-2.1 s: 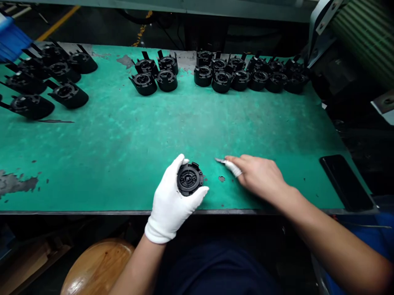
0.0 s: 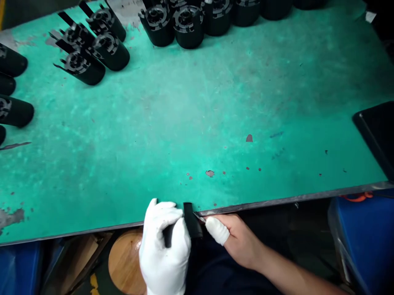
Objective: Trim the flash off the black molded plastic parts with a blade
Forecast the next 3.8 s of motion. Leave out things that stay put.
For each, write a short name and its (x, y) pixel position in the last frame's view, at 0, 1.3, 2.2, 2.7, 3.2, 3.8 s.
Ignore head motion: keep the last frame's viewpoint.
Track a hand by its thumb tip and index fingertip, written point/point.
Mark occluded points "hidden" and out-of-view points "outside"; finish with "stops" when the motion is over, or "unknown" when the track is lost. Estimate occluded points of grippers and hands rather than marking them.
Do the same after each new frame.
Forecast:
black molded plastic part: (185, 226) outside (173, 231) (173, 231) (173, 233) (175, 235)
trimming knife with pale handle: (208, 224) (222, 253) (200, 229) (199, 221) stops
left hand: (179, 221)/(180, 219) outside/(136, 260) (186, 227)/(154, 217) (187, 225)/(157, 216) (186, 228)/(164, 221) (189, 231)/(172, 226)
right hand: (209, 223)/(204, 238) (197, 278)/(181, 255) (202, 233)/(195, 247) (200, 224)/(194, 241) (200, 226)/(200, 240) (200, 223)/(195, 237)

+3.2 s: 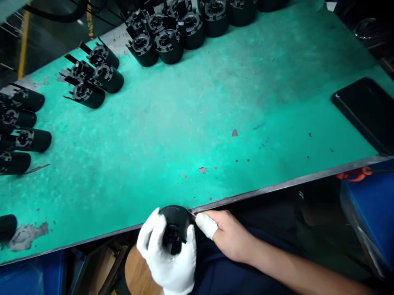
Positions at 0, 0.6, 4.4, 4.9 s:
black molded plastic part: (175, 229) (179, 234) (85, 170) (49, 176)
left hand: (188, 224)/(164, 217) (191, 227)/(173, 222) (52, 189)/(35, 194) (2, 175)/outside

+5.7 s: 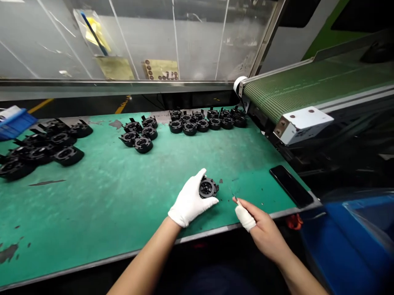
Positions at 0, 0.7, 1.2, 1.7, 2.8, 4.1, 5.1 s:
black molded plastic part: (208, 189) (203, 209) (188, 203) (188, 204) (166, 208) (184, 218) (184, 219)
trimming knife with pale handle: (241, 207) (229, 212) (226, 193) (211, 193) (195, 195) (205, 217) (210, 213)
left hand: (216, 202)/(204, 171) (213, 219)/(200, 189) (171, 200)/(161, 178) (198, 213)/(182, 188) (176, 215)/(160, 191) (200, 224)/(183, 201) (197, 240)/(190, 195)
right hand: (239, 212)/(232, 200) (242, 209)/(227, 199) (233, 199)/(220, 192) (220, 186)/(211, 182) (208, 193)/(199, 187) (219, 221)/(204, 214) (211, 217)/(206, 214)

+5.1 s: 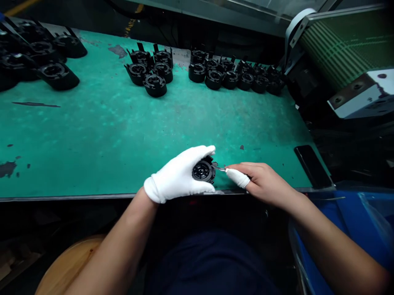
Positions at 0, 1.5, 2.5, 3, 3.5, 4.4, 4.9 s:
black molded plastic part: (204, 171) (204, 172) (205, 172) (206, 172) (205, 172) (207, 172) (201, 182)
trimming knife with pale handle: (230, 171) (221, 165) (221, 175) (223, 173) (224, 167) (227, 182) (225, 172)
left hand: (216, 193)/(212, 149) (220, 182)/(199, 150) (222, 185)/(200, 150) (221, 184)/(200, 150) (220, 182)/(200, 150) (221, 183)/(201, 152) (216, 201)/(186, 174)
right hand: (233, 175)/(224, 173) (232, 169)/(221, 166) (237, 182)/(228, 183) (241, 179)/(234, 182) (229, 169)/(221, 166) (240, 189)/(220, 178) unknown

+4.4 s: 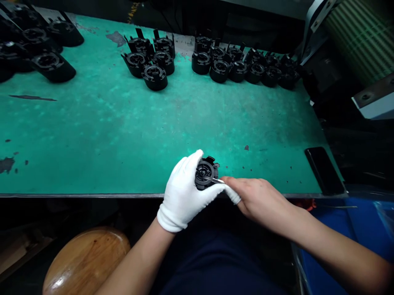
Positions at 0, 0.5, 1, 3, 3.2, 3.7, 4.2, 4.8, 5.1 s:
black molded plastic part: (206, 173) (200, 183) (200, 175) (200, 175) (198, 173) (202, 172) (202, 173) (203, 178) (204, 179)
trimming knife with pale handle: (227, 184) (225, 175) (224, 164) (225, 163) (229, 171) (228, 180) (223, 185) (223, 178) (223, 178)
left hand: (220, 186)/(200, 152) (214, 205)/(183, 175) (218, 201)/(175, 160) unknown

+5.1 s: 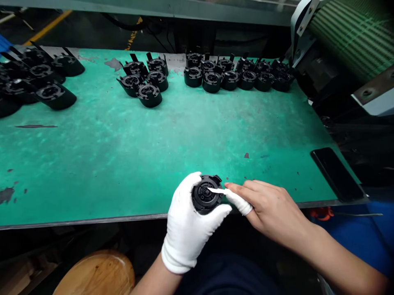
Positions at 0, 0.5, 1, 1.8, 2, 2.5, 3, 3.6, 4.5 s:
black molded plastic part: (207, 193) (208, 192) (208, 191) (201, 184) (201, 183) (207, 191) (207, 192) (207, 191) (204, 185)
trimming knife with pale handle: (227, 193) (231, 192) (236, 197) (224, 186) (226, 183) (234, 201) (230, 206) (229, 200) (242, 188)
left hand: (224, 205)/(203, 178) (225, 201)/(204, 182) (228, 199)/(205, 186) (211, 204)/(207, 165) (214, 202)/(206, 165) (225, 204)/(200, 174) (224, 204)/(200, 174) (225, 205)/(201, 173) (203, 196)/(197, 161)
right hand: (244, 200)/(227, 187) (245, 200)/(229, 188) (247, 204)/(235, 191) (235, 188)/(224, 183) (238, 186)/(225, 178) (253, 212)/(229, 196) (250, 218)/(223, 203) (245, 213)/(221, 198) (253, 200)/(234, 192)

